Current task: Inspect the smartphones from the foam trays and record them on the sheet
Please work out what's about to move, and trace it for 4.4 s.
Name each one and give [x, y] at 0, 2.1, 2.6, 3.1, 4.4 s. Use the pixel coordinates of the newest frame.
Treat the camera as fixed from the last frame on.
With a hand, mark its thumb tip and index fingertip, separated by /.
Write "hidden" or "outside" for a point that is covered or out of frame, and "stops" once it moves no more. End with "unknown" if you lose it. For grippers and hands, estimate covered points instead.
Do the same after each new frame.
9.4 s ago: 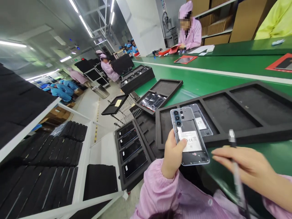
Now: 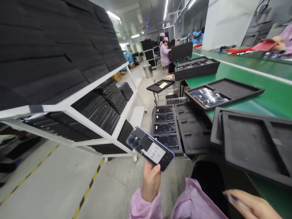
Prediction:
smartphone with white label: [150, 149] [200, 166] [279, 192] hidden hidden
right hand: [216, 187]/[217, 190] [205, 169]/[202, 173] outside unknown

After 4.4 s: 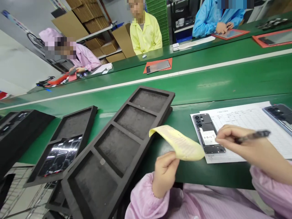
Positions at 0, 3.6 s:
yellow paper slip: [179, 144] [163, 138]
four-slot black foam tray: [120, 148] [139, 135]
left hand: [178, 156]/[183, 161] [90, 212]/[95, 201]

